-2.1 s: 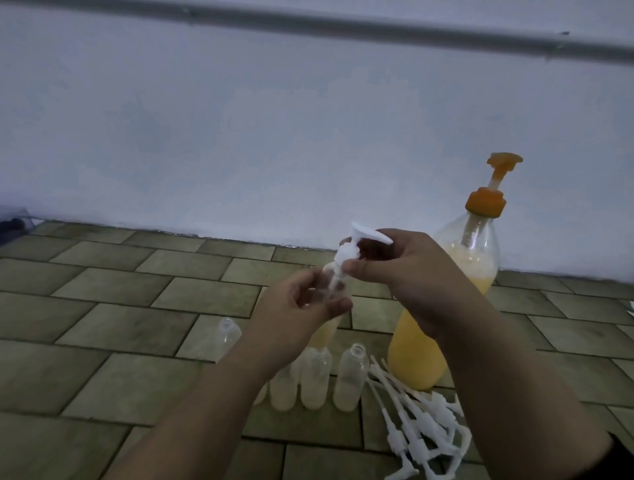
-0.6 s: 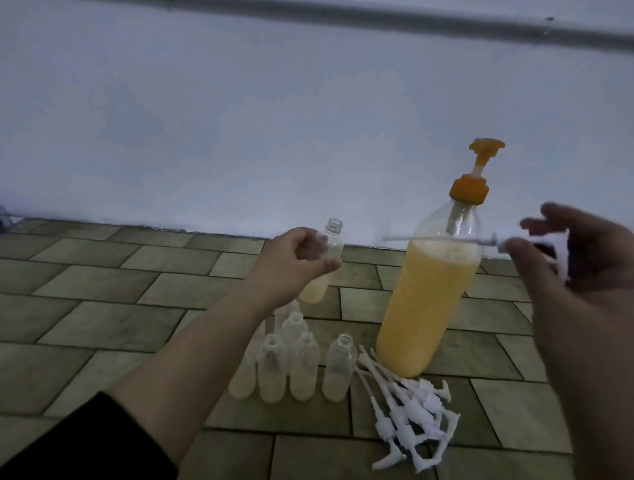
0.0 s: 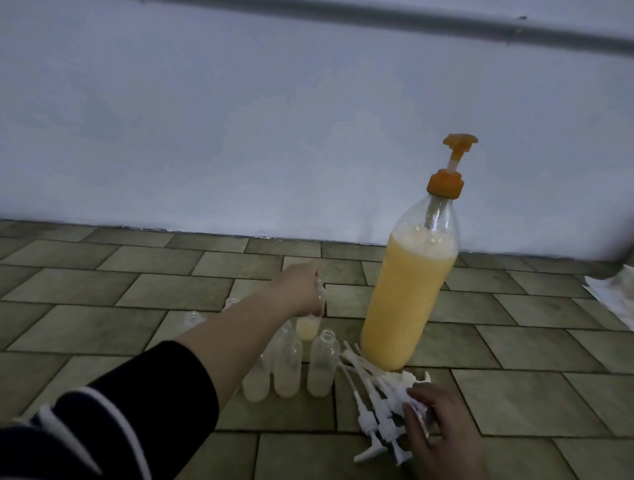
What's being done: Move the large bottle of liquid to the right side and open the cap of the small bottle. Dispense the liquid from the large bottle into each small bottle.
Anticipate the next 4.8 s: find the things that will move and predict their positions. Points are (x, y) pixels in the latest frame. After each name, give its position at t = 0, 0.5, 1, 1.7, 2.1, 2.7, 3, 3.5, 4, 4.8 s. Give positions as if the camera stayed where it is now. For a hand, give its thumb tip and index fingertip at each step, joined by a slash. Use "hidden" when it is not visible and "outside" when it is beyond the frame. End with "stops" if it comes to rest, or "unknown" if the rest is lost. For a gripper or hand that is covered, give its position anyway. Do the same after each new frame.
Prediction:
white pump cap with tube: (406, 398) (395, 412) (393, 406) hidden hidden hidden hidden hidden hidden hidden
small clear plastic bottle: (311, 311) (312, 326) (318, 318) stops
small clear plastic bottle: (323, 364) (323, 364) (327, 330) (336, 256) (343, 206) (387, 173) (396, 165) (398, 171) (396, 162) (395, 176)
left hand: (320, 311)/(318, 291) (324, 287)/(322, 278) (339, 347)/(333, 327) (350, 239)/(329, 225) (347, 157)/(359, 177) (400, 178)/(384, 143) (411, 176)/(392, 142) (406, 184)/(397, 148) (405, 176)/(393, 139) (403, 190)/(393, 145)
right hand: (408, 401)/(401, 395) (383, 422)/(379, 401) (373, 416)/(372, 401) (521, 113)/(517, 70) (443, 150)/(437, 118) (447, 146)/(436, 118) (442, 149)/(434, 123) (454, 147)/(431, 141) (457, 137)/(432, 134) (461, 151)/(431, 148)

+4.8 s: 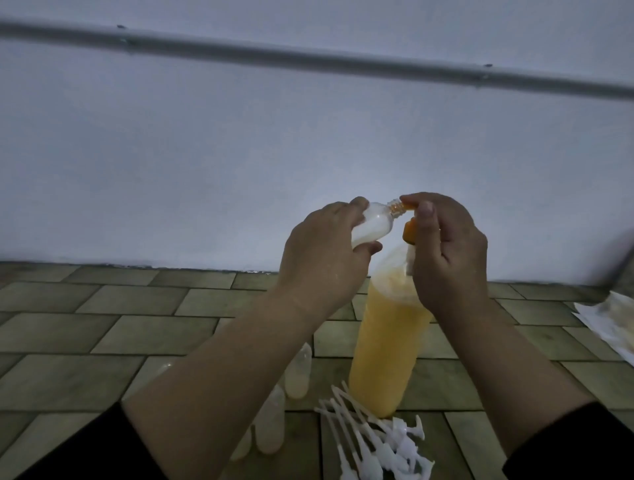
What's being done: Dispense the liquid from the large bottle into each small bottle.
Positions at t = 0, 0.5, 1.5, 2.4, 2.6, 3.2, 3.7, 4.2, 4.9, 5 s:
small clear plastic bottle: (369, 225) (377, 223) (382, 216) (385, 209) (379, 223) (381, 220) (380, 221) (377, 221) (390, 212) (390, 221)
left hand: (378, 236)/(367, 193) (385, 233)/(374, 187) (388, 230)/(379, 182) (388, 223)/(381, 177) (383, 234)/(376, 192) (384, 231)/(378, 188) (384, 234)/(377, 191) (380, 236)/(374, 190) (395, 224)/(387, 176) (395, 233)/(388, 187)
right hand: (431, 201)/(404, 196) (438, 206)/(411, 198) (432, 203)/(412, 192) (449, 191)/(418, 184) (433, 209)/(409, 199) (429, 208)/(412, 194) (429, 213)/(413, 196) (425, 208)/(406, 204) (447, 198)/(423, 186) (445, 211)/(423, 198)

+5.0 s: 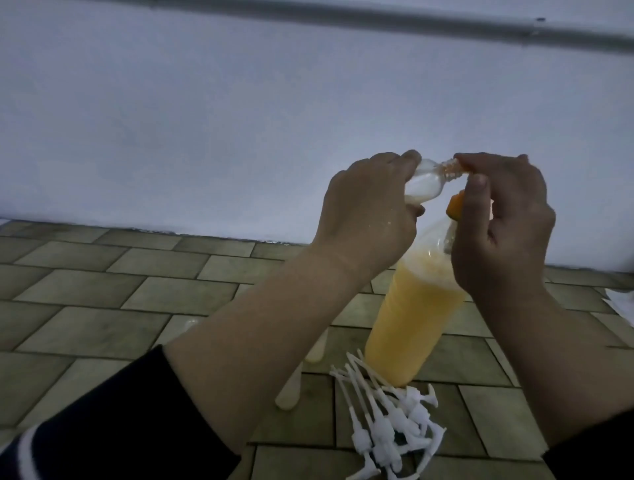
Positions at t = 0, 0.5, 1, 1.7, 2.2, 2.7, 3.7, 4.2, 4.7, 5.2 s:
small clear plastic bottle: (422, 182) (392, 187) (347, 360) (332, 383) stops
small clear plastic bottle: (289, 387) (289, 387) hidden hidden hidden (303, 325) (407, 161) (416, 157) (419, 156) (427, 161)
left hand: (425, 197)/(420, 148) (405, 205)/(386, 169) (362, 369)/(349, 336) (313, 363)/(318, 306) (303, 343)/(310, 328) (329, 332)/(312, 286) (409, 177)/(401, 145) (418, 170)/(414, 132) (422, 169)/(419, 120) (431, 172)/(431, 118)
right hand: (485, 173)/(459, 161) (490, 125)/(459, 154) (475, 140)/(456, 141) (472, 143)/(460, 136) (469, 148)/(456, 136) (463, 150)/(457, 133) (460, 151)/(446, 138) (473, 144)/(447, 141) (473, 141)/(445, 143) (479, 150)/(458, 143)

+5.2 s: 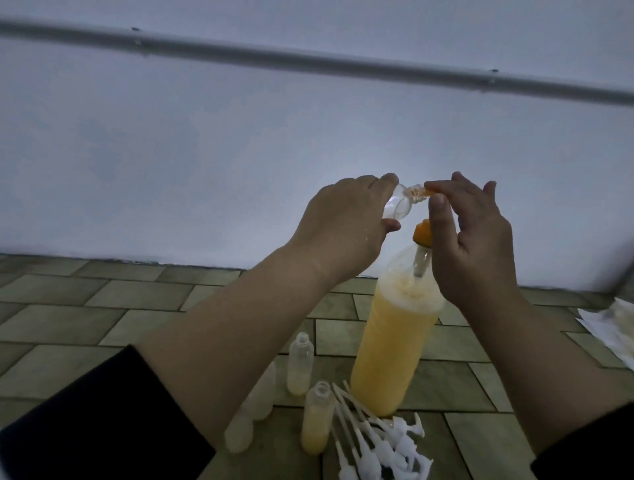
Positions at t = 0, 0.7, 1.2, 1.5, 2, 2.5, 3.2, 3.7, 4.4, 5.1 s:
small clear plastic bottle: (395, 204) (391, 220) (388, 220) (396, 216) (391, 219) (391, 220) (393, 204) (396, 209) (297, 291) (277, 426)
left hand: (402, 211)/(400, 162) (395, 230)/(393, 187) (394, 229)/(392, 186) (401, 225)/(399, 180) (398, 230)/(394, 188) (397, 230)/(393, 190) (396, 214)/(395, 174) (401, 219)/(398, 177) (328, 299)/(314, 260) (307, 426)/(286, 368)
right hand: (441, 194)/(425, 183) (442, 206)/(417, 204) (433, 208)/(417, 197) (449, 204)/(426, 198) (440, 213)/(422, 203) (447, 211)/(420, 207) (450, 191)/(422, 188) (456, 198)/(425, 197) (452, 193)/(426, 185) (448, 187)/(424, 184)

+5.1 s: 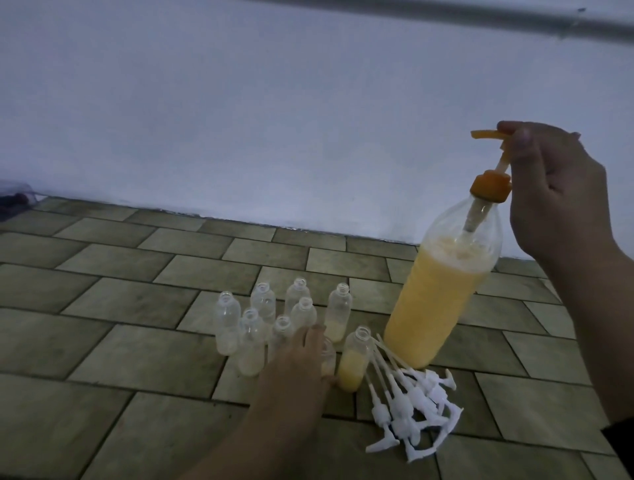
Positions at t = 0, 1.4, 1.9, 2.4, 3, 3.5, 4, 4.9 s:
small clear plastic bottle: (280, 341) (388, 184) (446, 153) (453, 158) (465, 149) (463, 149) (473, 155) (462, 150)
left hand: (349, 362)/(330, 310) (418, 147)/(391, 152) (463, 168)/(449, 140) (461, 172)/(453, 138) (470, 163)/(466, 117) (468, 164)/(466, 119) (476, 171)/(478, 121) (467, 166)/(466, 120)
right hand: (533, 126)/(497, 129) (529, 128)/(486, 132) (522, 130)/(488, 123) (524, 143)/(485, 140) (537, 132)/(493, 129) (544, 131)/(496, 129) (554, 141)/(504, 136) (520, 140)/(493, 130)

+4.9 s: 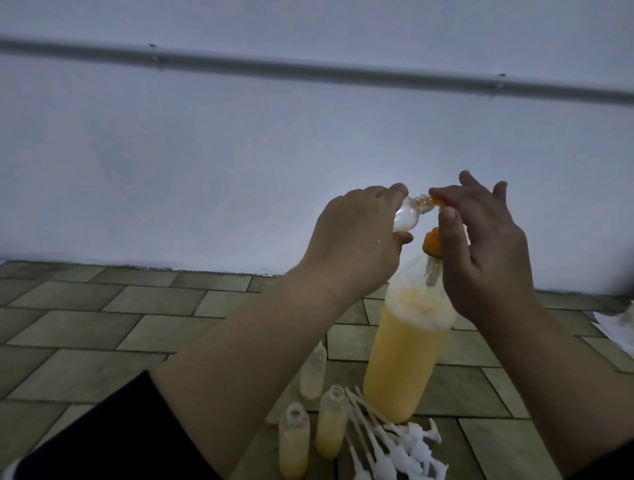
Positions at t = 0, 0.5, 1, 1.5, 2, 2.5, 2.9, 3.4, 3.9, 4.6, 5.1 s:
small clear plastic bottle: (404, 215) (412, 214) (413, 218) (414, 221) (425, 232) (409, 230) (389, 217) (256, 397) (255, 445) stops
small clear plastic bottle: (221, 438) (221, 438) (221, 438) (221, 438) (221, 438) (221, 438) (221, 438) (221, 438) (221, 438) (217, 415) (215, 417)
left hand: (412, 226)/(407, 184) (419, 224)/(415, 182) (421, 228)/(415, 183) (422, 233)/(415, 189) (431, 243)/(428, 194) (418, 236)/(411, 195) (404, 228)/(388, 206) (288, 392)/(275, 356) (276, 441)/(264, 400) (232, 413)/(211, 381) (237, 416)/(212, 402)
right hand: (452, 206)/(432, 191) (468, 203)/(438, 192) (467, 210)/(438, 198) (456, 216)/(438, 204) (471, 228)/(449, 212) (452, 219)/(432, 206) (458, 191)/(430, 187) (451, 185)/(431, 184) (453, 188)/(429, 181) (453, 188)/(430, 183) (446, 195)/(429, 186)

